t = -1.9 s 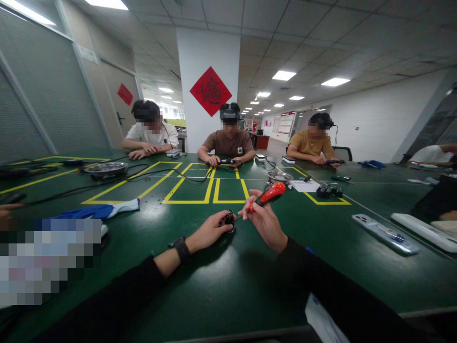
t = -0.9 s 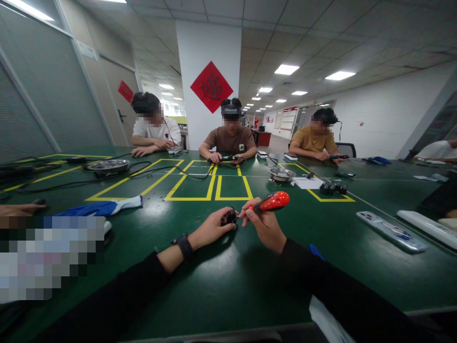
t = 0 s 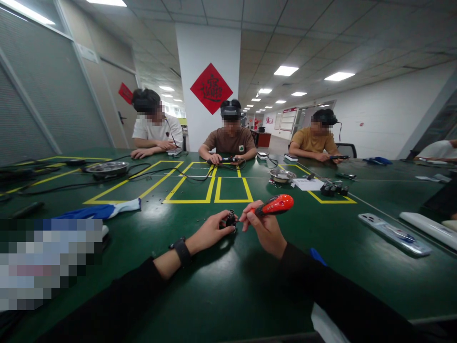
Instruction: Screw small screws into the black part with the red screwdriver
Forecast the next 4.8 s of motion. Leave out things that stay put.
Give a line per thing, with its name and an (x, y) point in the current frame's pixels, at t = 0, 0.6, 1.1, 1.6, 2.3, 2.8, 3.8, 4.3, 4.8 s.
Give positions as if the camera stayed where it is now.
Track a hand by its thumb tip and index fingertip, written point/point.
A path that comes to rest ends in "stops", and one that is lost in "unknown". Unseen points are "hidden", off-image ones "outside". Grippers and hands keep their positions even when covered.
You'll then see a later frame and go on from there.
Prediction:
red and black screwdriver: (266, 210) (260, 196) (258, 199) (269, 208) (270, 211) (259, 209) (268, 198) (259, 205) (247, 209)
left hand: (235, 228)/(237, 221) (236, 227)/(237, 221) (236, 228)/(238, 219) (236, 229)/(239, 220) (235, 227)/(239, 221) (236, 227)/(237, 221) (234, 232)/(234, 209) (233, 230)/(231, 209) unknown
right hand: (248, 213)/(245, 212) (253, 205)/(250, 196) (249, 209)/(249, 198) (249, 209)/(256, 208) (251, 208)/(256, 205) (242, 219)/(245, 212) (260, 199)/(258, 199) (257, 203)/(256, 203) (250, 205)/(246, 208)

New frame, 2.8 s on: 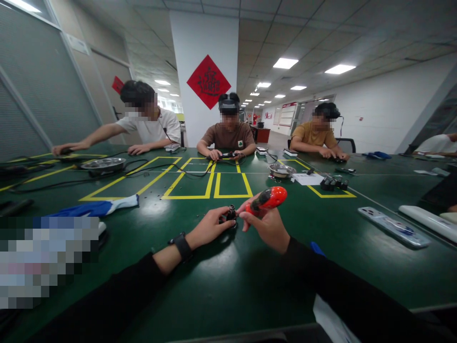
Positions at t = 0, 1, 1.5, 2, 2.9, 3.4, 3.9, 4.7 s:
red and black screwdriver: (260, 203) (268, 191) (260, 199) (246, 203) (245, 199) (242, 203) (237, 210) (235, 190)
left hand: (236, 222)/(238, 216) (234, 227)/(234, 203) (233, 224)/(230, 204) unknown
right hand: (242, 213)/(246, 206) (261, 193)/(258, 194) (257, 198)/(256, 197) (251, 199)/(246, 203) (254, 195)/(248, 200) (243, 213)/(241, 202) (236, 221)/(236, 209) (239, 218)/(237, 217)

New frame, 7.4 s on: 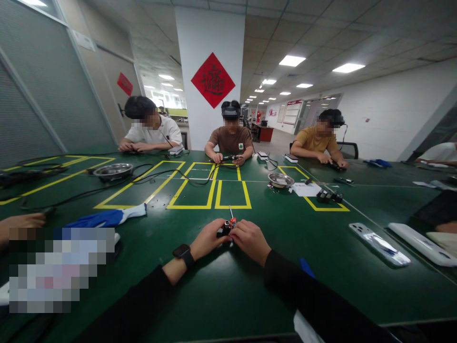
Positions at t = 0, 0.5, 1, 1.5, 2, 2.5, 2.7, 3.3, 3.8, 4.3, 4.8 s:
small black part: (226, 229) (227, 225) (227, 225) (227, 225) (227, 225) (227, 225) (227, 225) (225, 220) stops
left hand: (231, 238)/(232, 228) (229, 231)/(225, 215) (229, 231)/(232, 235) (232, 232)/(233, 237) (233, 233)/(234, 238) (231, 232)/(231, 237) (228, 233)/(229, 237) (227, 232)/(232, 216) (230, 229)/(231, 216) stops
right hand: (231, 236)/(231, 236) (234, 231)/(234, 231) (233, 236)/(233, 237) (234, 237)/(237, 242) (234, 239)/(236, 243) (235, 237)/(234, 238) (234, 237)/(233, 237) (233, 231)/(233, 231) stops

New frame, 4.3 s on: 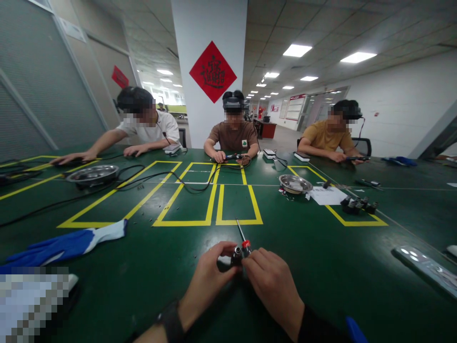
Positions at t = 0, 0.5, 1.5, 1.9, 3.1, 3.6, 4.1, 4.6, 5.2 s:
red and black screwdriver: (247, 248) (247, 248) (247, 248) (247, 248) (258, 251) (279, 240) (290, 277) (278, 262) (290, 250)
small black part: (231, 260) (231, 263) (236, 287) (238, 285) (240, 288) (238, 285) (238, 291) (244, 297) (242, 297)
left hand: (236, 267)/(238, 247) (238, 267)/(239, 248) (244, 280)/(245, 257) (244, 279)/(246, 258) (253, 284)/(250, 252) (250, 284)/(251, 259) (250, 286)/(249, 270) (252, 290)/(253, 272) (252, 293)/(252, 267)
right hand: (247, 266)/(244, 268) (246, 267)/(244, 268) (246, 279)/(245, 275) (247, 277)/(246, 276) (263, 260)/(262, 249) (288, 247)/(284, 238) (284, 251)/(279, 259) (279, 257)/(274, 251) (282, 259)/(276, 246)

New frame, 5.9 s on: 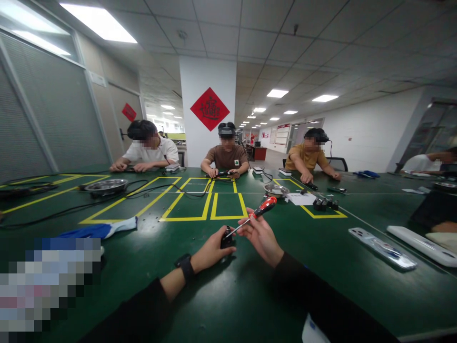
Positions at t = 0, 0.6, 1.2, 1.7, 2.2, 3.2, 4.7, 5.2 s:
red and black screwdriver: (256, 213) (256, 212) (259, 211) (254, 215) (252, 218) (260, 215) (235, 245) (235, 245)
left hand: (236, 250)/(236, 233) (233, 248)/(234, 226) (233, 250)/(232, 230) (231, 247)/(232, 234) (231, 247)/(231, 236) (231, 244)/(233, 237) (228, 244)/(227, 238) (227, 246)/(227, 234)
right hand: (252, 218)/(249, 210) (251, 217)/(248, 208) (252, 217)/(249, 208) (247, 223)/(244, 213) (246, 226)/(242, 214) (255, 219)/(251, 213) unknown

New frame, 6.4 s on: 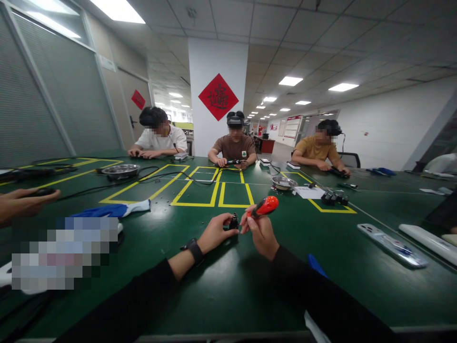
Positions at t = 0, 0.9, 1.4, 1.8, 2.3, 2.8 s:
red and black screwdriver: (259, 211) (263, 206) (257, 202) (256, 204) (255, 198) (255, 198)
right hand: (250, 218)/(246, 215) (255, 213)/(252, 208) (251, 211)/(251, 198) (248, 213)/(250, 205) (250, 209)/(250, 202) (253, 207)/(250, 200)

